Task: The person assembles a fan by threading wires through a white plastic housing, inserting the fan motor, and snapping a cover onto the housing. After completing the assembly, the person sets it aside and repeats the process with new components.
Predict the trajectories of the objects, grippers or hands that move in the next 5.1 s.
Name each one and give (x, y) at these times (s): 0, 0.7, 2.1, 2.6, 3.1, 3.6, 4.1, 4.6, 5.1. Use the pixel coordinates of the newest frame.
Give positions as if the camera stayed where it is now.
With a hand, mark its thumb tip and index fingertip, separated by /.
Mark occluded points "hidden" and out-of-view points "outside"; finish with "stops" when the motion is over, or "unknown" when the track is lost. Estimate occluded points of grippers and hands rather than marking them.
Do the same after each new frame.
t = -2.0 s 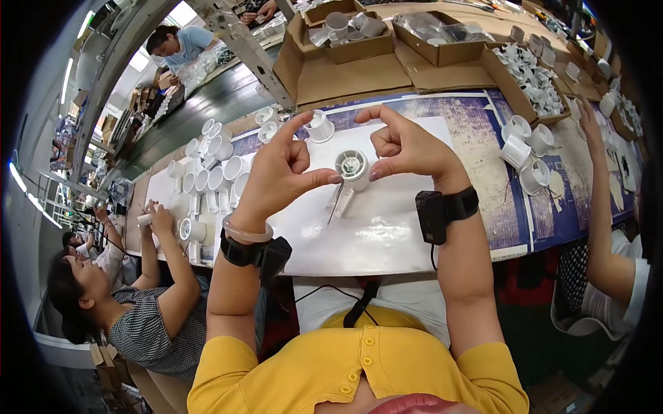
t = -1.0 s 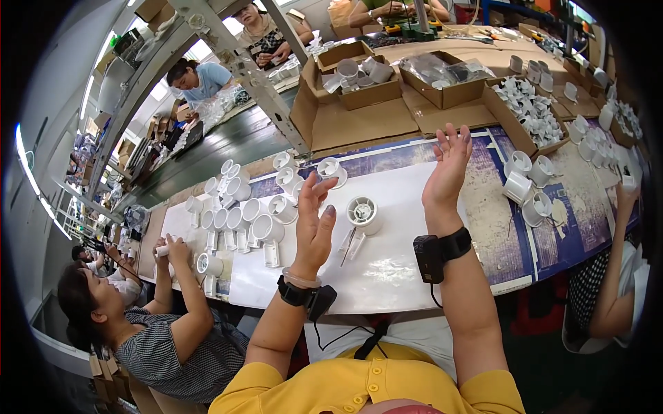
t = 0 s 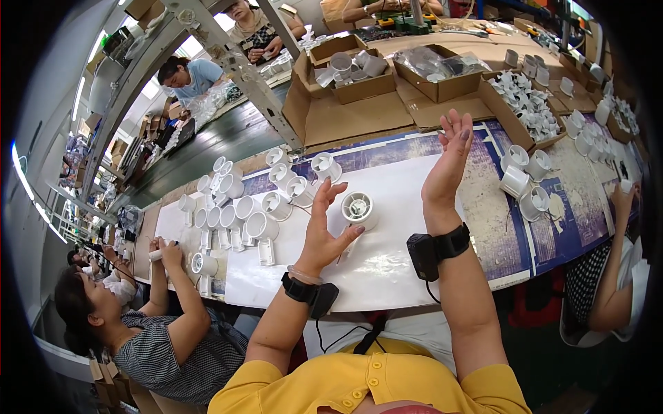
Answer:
left hand: (364, 230)/(329, 179) (363, 228)/(332, 179) (315, 211)/(319, 175) (311, 211)/(314, 175) (311, 211)/(317, 175) (311, 211)/(320, 176) (311, 210)/(316, 175) (318, 206)/(323, 173) (317, 193)/(329, 168)
right hand: (468, 131)/(464, 113) (463, 132)/(455, 113) (359, 173)/(352, 166) (339, 224)/(342, 194) (347, 225)/(343, 199) (349, 221)/(340, 200) (378, 167)/(371, 141) (455, 281)/(375, 219) (358, 189)/(352, 184)

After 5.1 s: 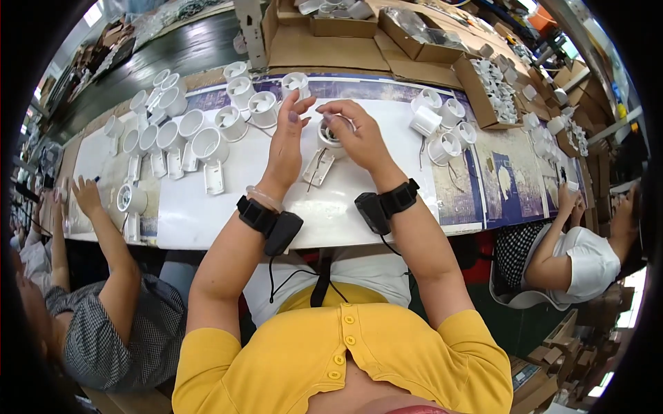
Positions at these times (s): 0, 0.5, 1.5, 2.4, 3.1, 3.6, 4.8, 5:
white plastic fan housing with handle and wires: (328, 143) (327, 144) (301, 147) (321, 147) (314, 149) (312, 150) (329, 137) (329, 137)
left hand: (289, 113)/(299, 91) (285, 119)/(297, 96) (269, 122)/(285, 120) (304, 120)/(318, 113) (300, 115)/(314, 109) (296, 117)/(314, 112) (205, 281)/(153, 215) unknown
right hand: (329, 117)/(322, 112) (311, 149)/(310, 124) (306, 137)/(293, 122) (321, 112)/(305, 113) (308, 114)/(298, 111) (309, 116)/(300, 114) (371, 98)/(361, 84) (387, 89)/(368, 79)

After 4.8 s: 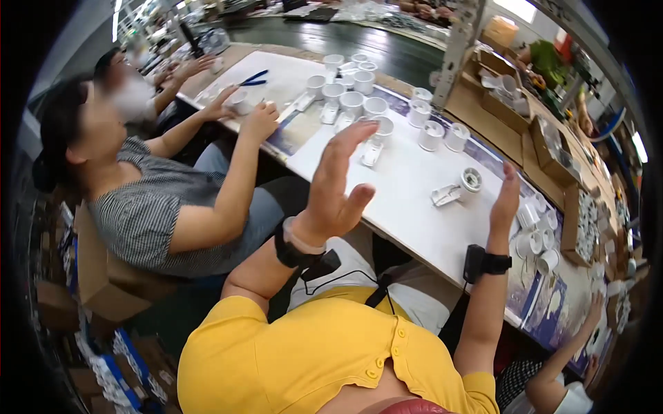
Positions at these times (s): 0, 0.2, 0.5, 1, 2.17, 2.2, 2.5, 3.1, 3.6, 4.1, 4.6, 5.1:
white plastic fan housing with handle and wires: (466, 184) (466, 184) (466, 184) (466, 184) (459, 184) (459, 184) (462, 189) (468, 189) (466, 189) (463, 190) (461, 174) (456, 175)
left hand: (376, 189)/(367, 129) (157, 225)/(103, 206) (116, 219)/(85, 215) (207, 198)/(196, 171) (460, 144)/(464, 137) (461, 144)/(464, 138) (454, 144)/(461, 144) (466, 154)/(481, 178) (471, 158)/(481, 175) (471, 160)/(477, 172) (461, 146)/(474, 157) (459, 150)/(470, 161)
right hand: (507, 177)/(504, 164) (519, 177)/(510, 164) (510, 176)/(499, 162) (505, 176)/(496, 164) (452, 177)/(460, 167) (451, 177)/(459, 167) (463, 177)/(465, 166) (480, 161)/(472, 158) (476, 162)/(469, 159) (473, 165)/(463, 164) (470, 177)/(466, 167) (464, 171)/(465, 167)

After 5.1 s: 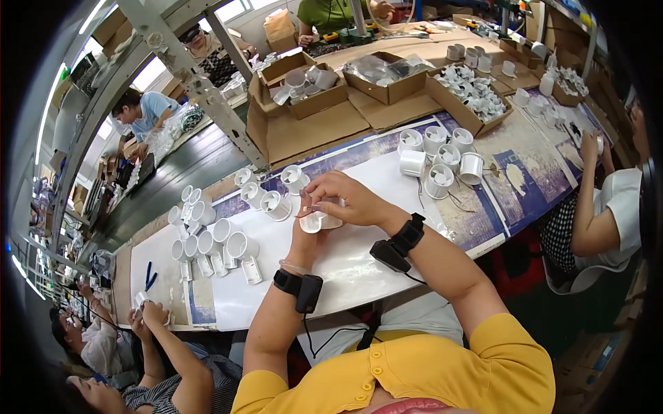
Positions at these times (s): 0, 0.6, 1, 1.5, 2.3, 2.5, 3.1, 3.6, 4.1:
white plastic fan housing with handle and wires: (320, 216) (322, 218) (332, 225) (330, 217) (329, 217) (326, 216) (329, 206) (336, 211) (340, 213)
left hand: (304, 193)/(325, 184) (303, 195)/(325, 189) (306, 196)/(336, 192) (298, 192)/(331, 186) (296, 192)/(331, 184) unknown
right hand: (320, 210)/(317, 206) (320, 209)/(312, 207) (329, 216)/(317, 213) (337, 205)/(325, 206) (326, 208)/(320, 205) (322, 198)/(318, 198) (327, 191)/(322, 190) (331, 185)/(327, 185) (332, 178)/(324, 174)

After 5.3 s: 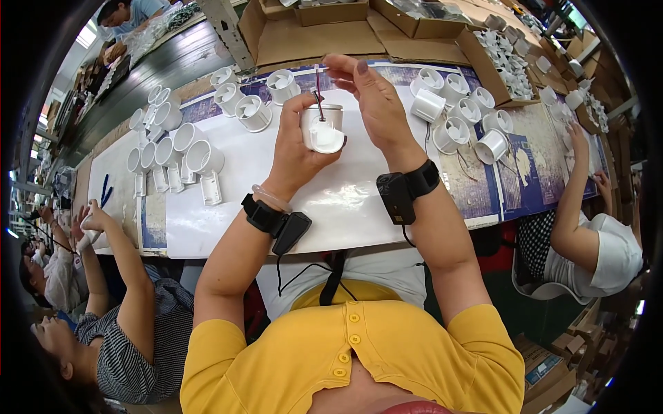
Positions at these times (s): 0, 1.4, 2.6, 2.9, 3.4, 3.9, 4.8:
left hand: (340, 144)/(314, 101) (343, 136)/(303, 89) (347, 135)/(306, 98) (340, 135)/(305, 98) (345, 140)/(314, 101) unknown
right hand: (346, 68)/(332, 66) (334, 87)/(309, 95) (349, 90)/(328, 104) (335, 88)/(316, 95) (324, 105)/(313, 102) (334, 95)/(325, 95) (330, 95)/(323, 92)

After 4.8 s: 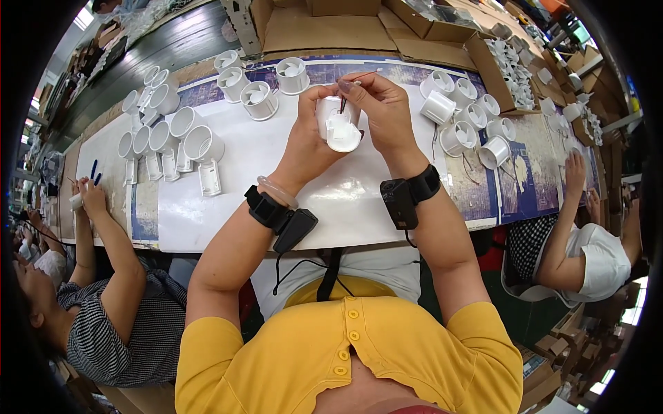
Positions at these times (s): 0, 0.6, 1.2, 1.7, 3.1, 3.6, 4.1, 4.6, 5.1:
white plastic fan housing with handle and wires: (339, 122) (340, 126) (340, 126) (338, 126) (324, 109) (310, 110) (350, 109) (357, 104) (336, 106)
left hand: (358, 137)/(329, 93) (355, 140)/(318, 75) (360, 143)/(318, 76) (358, 143)/(320, 78) (348, 122)/(312, 71) (334, 115)/(310, 79) (337, 107)/(333, 78) (360, 129)/(337, 81) (345, 126)/(321, 75)
right hand: (346, 87)/(338, 83) (338, 93)/(322, 90) (337, 92)/(323, 92) (335, 91)/(323, 94) (350, 77)/(343, 66) (339, 90)/(324, 82) (378, 75)/(353, 79) (391, 69)/(361, 72) (367, 82)/(341, 74)

